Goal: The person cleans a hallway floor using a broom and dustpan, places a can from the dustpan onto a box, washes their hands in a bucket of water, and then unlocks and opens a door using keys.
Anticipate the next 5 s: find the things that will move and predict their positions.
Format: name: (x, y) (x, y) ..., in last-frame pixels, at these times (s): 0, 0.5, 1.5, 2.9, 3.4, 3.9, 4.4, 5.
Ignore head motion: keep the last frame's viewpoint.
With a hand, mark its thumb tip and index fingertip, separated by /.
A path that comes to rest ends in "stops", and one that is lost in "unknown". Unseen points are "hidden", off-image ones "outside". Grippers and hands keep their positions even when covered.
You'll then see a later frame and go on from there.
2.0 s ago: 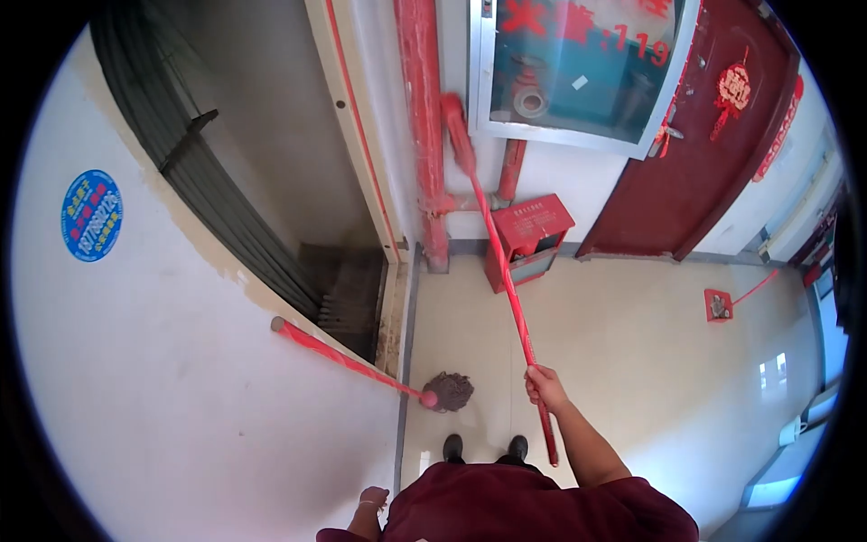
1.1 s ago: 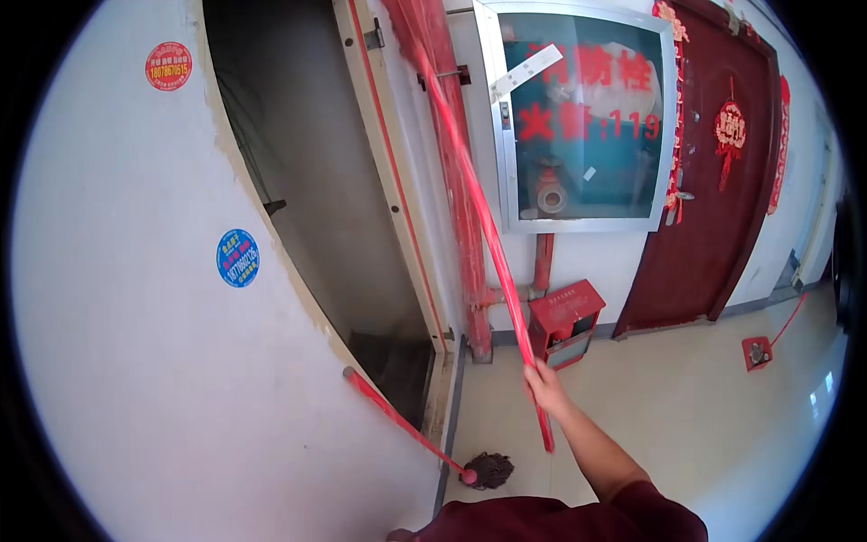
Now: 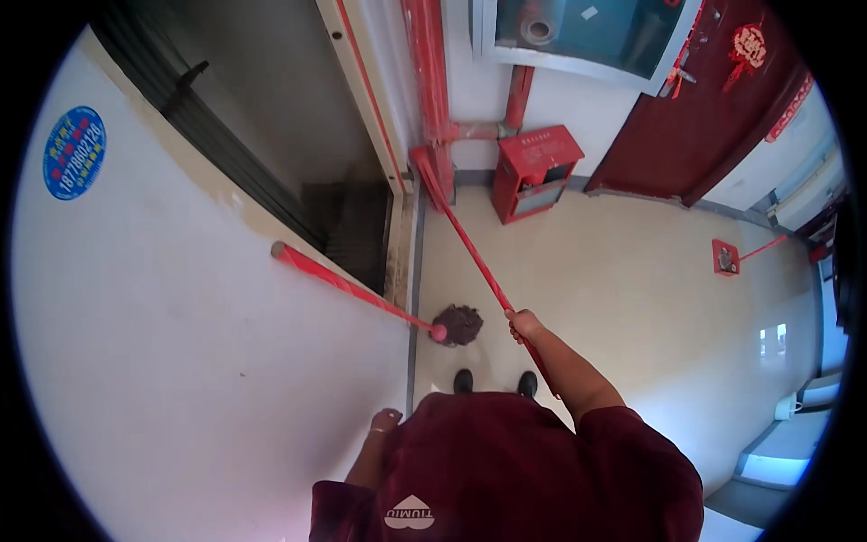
red broom: (477, 257) (502, 298) (586, 342) (690, 394) (658, 318) (695, 363) (701, 291) (722, 312)
left hand: (400, 414)/(398, 414) (395, 421)/(392, 422) (442, 429)/(436, 428) (483, 380)/(480, 382) (520, 332)/(515, 334) (548, 277)/(542, 279) (614, 241)/(610, 241) (636, 267)/(631, 267)
right hand: (505, 310)/(511, 326) (535, 356)/(541, 371) (642, 423)/(648, 435) (729, 448)/(733, 456) (681, 376)/(680, 389) (728, 420)/(732, 429) (734, 353)/(735, 365) (750, 354)/(753, 364)

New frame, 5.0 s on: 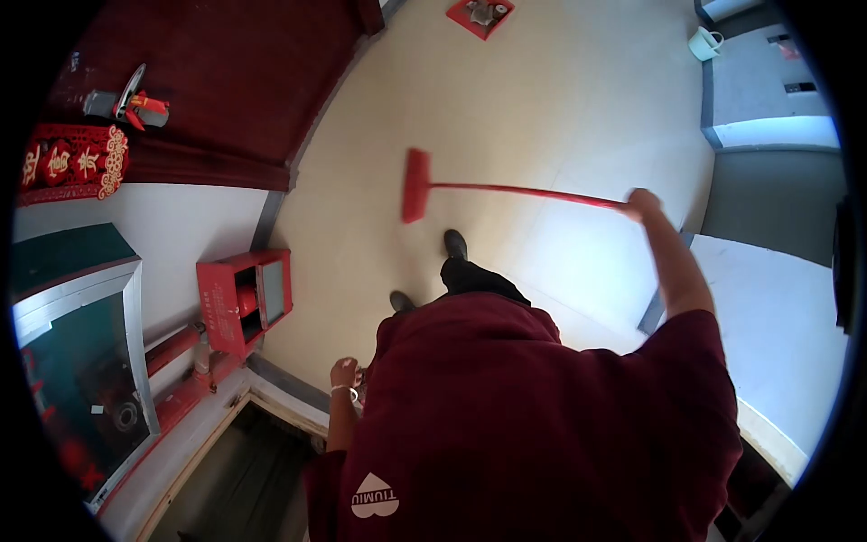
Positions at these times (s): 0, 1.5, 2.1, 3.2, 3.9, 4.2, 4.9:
red broom: (518, 190) (444, 122) (496, 90) (585, 96) (642, 104) (617, 130) (653, 186)
left hand: (356, 359)/(355, 357) (293, 276)/(295, 279) (321, 195)/(322, 199) (448, 47)/(443, 50) (507, 2)/(503, 3) (511, 16)/(508, 17) (532, 47)/(531, 47)
right hand: (616, 207)/(633, 209) (559, 134)/(580, 139) (580, 144)/(595, 160) (600, 162)/(600, 181) (615, 134)/(609, 140) (582, 163)/(580, 163) (615, 202)/(615, 209)

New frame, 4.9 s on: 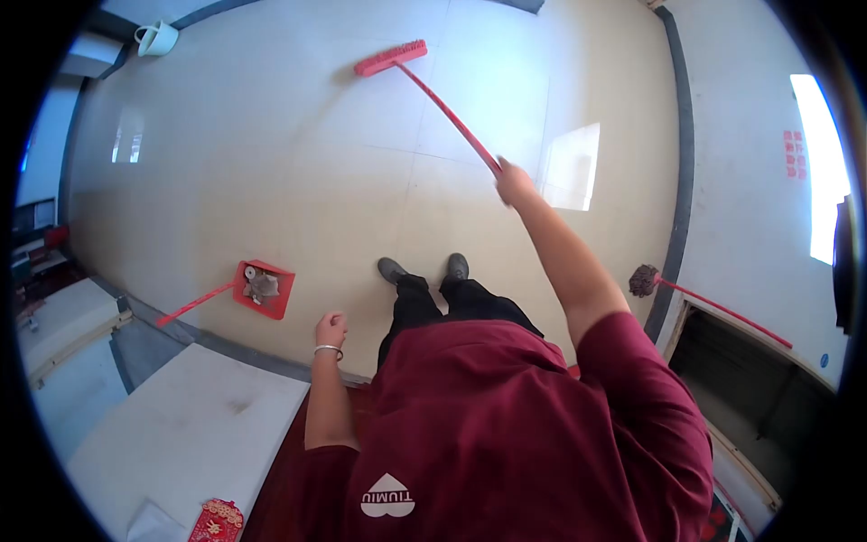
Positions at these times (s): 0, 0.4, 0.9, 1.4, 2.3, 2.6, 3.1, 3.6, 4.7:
red broom: (443, 108) (514, 208) (608, 184) (575, 210) (616, 251) (576, 278) (473, 296) (565, 276) (401, 168)
red long-handled dustpan: (263, 287) (263, 287) (263, 287) (263, 287) (263, 287) (263, 287) (263, 287) (263, 287) (320, 255)
small round can: (251, 272) (251, 272) (251, 272) (251, 272) (251, 272) (251, 272) (251, 272) (251, 272) (314, 238)
left hand: (344, 317)/(341, 315) (383, 323)/(381, 322) (395, 277)/(392, 272) (357, 293)/(355, 287) (349, 250)/(349, 247) (361, 277)/(359, 272) (349, 250)/(348, 248) (345, 290)/(343, 289) (236, 268)/(220, 260)
right hand: (499, 174)/(500, 164) (583, 307)/(581, 290) (616, 277)/(619, 271) (558, 286)/(562, 276) (587, 297)/(586, 292) (535, 340)/(540, 334) (469, 421)/(476, 399) (555, 347)/(553, 347) (463, 219)/(462, 206)

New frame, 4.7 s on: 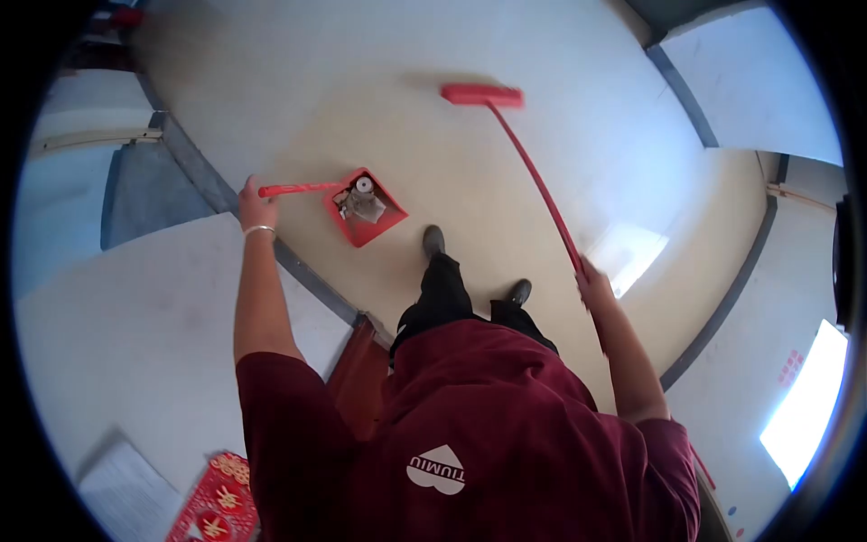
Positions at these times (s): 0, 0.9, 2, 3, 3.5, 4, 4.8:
red broom: (536, 179) (506, 176) (453, 112) (616, 291) (565, 349) (425, 420) (375, 416)
red long-handled dustpan: (363, 206) (316, 166) (381, 154) (437, 243) (417, 295) (395, 305) (362, 317)
small round can: (364, 184) (304, 139) (352, 148) (433, 248) (397, 305) (368, 302) (337, 305)
left hand: (272, 196)/(256, 176) (272, 211)/(270, 213) (279, 262)/(294, 273) (313, 241)/(318, 248) (324, 254)/(322, 255) (337, 262)/(334, 258) (328, 276)/(326, 270)
right hand: (578, 277)/(581, 260) (603, 258)/(601, 247) (565, 136)/(556, 131) (610, 376)/(611, 368) (527, 408)/(526, 409) (401, 518)/(404, 502) (342, 509)/(358, 489)

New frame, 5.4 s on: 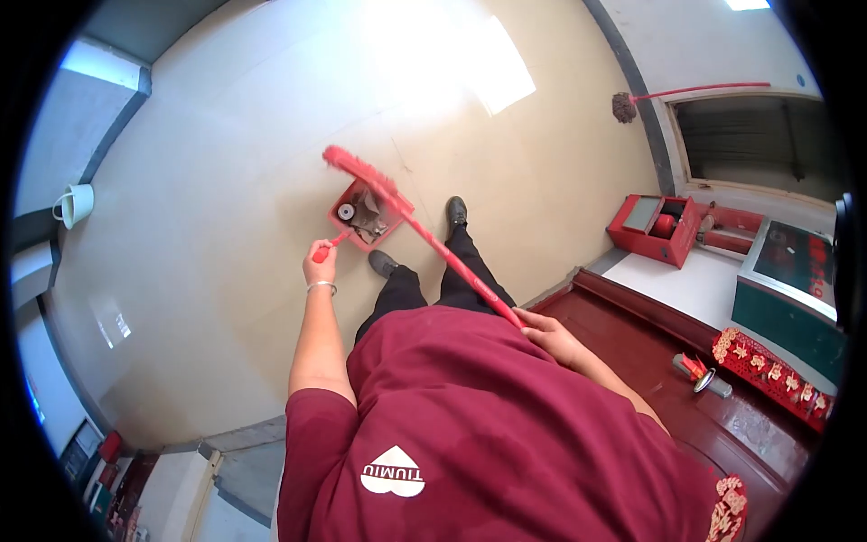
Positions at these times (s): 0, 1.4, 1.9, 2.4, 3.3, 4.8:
red broom: (436, 247) (445, 252) (416, 179) (372, 220) (394, 229) (522, 130)
red long-handled dustpan: (368, 214) (343, 220) (323, 241) (312, 253) (312, 285) (354, 145)
small round can: (345, 211) (319, 222) (302, 252) (293, 266) (297, 304) (338, 170)
left hand: (333, 248)/(329, 246) (303, 262)/(298, 260) (279, 302)/(273, 301) (277, 323)/(271, 323) (287, 361)/(283, 362) (261, 215)/(264, 226)
right hand: (522, 327)/(516, 303) (513, 304)/(502, 284) (458, 237)/(458, 215) (465, 283)/(453, 255) (483, 297)/(472, 267) (558, 228)/(558, 227)

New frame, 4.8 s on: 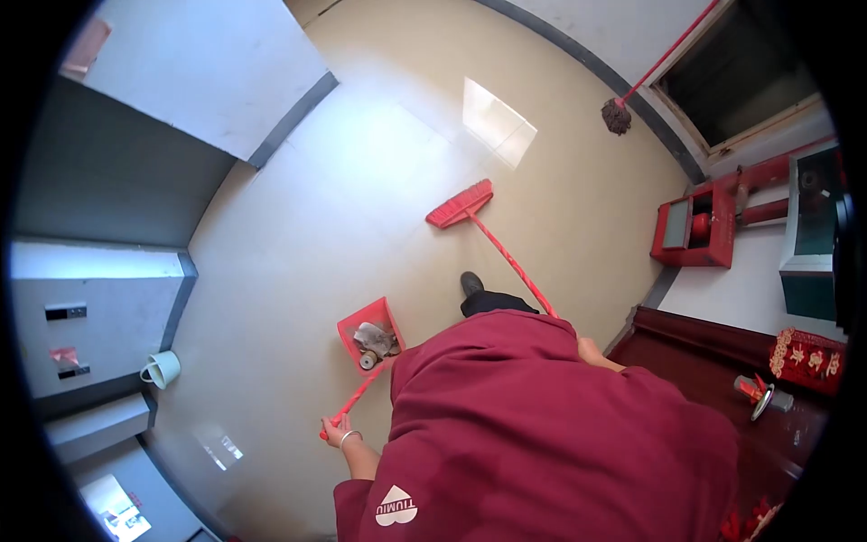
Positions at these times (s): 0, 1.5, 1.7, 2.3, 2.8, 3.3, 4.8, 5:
red broom: (508, 256) (513, 107) (499, 59) (561, 96) (529, 24) (515, 7) outside outside
red long-handled dustpan: (371, 335) (394, 103) (407, 92) (440, 59) (446, 28) (442, 9) (444, 46) (440, 49)
small round can: (367, 360) (380, 112) (393, 101) (430, 65) (437, 32) (432, 11) (442, 51) (436, 54)
left hand: (322, 416)/(328, 419) (320, 121)/(320, 132) (336, 103)/(338, 115) (375, 54)/(377, 66) (394, 29)/(398, 37) (396, 4)/(396, 13) (436, 59)/(437, 65) (434, 63)/(434, 69)
right hand: (569, 341)/(571, 336) (548, 157)/(555, 177) (525, 94)/(532, 108) (619, 137)/(625, 153) (573, 41)/(582, 49) (559, 18)/(568, 29) outside (475, 5)/(471, 5)

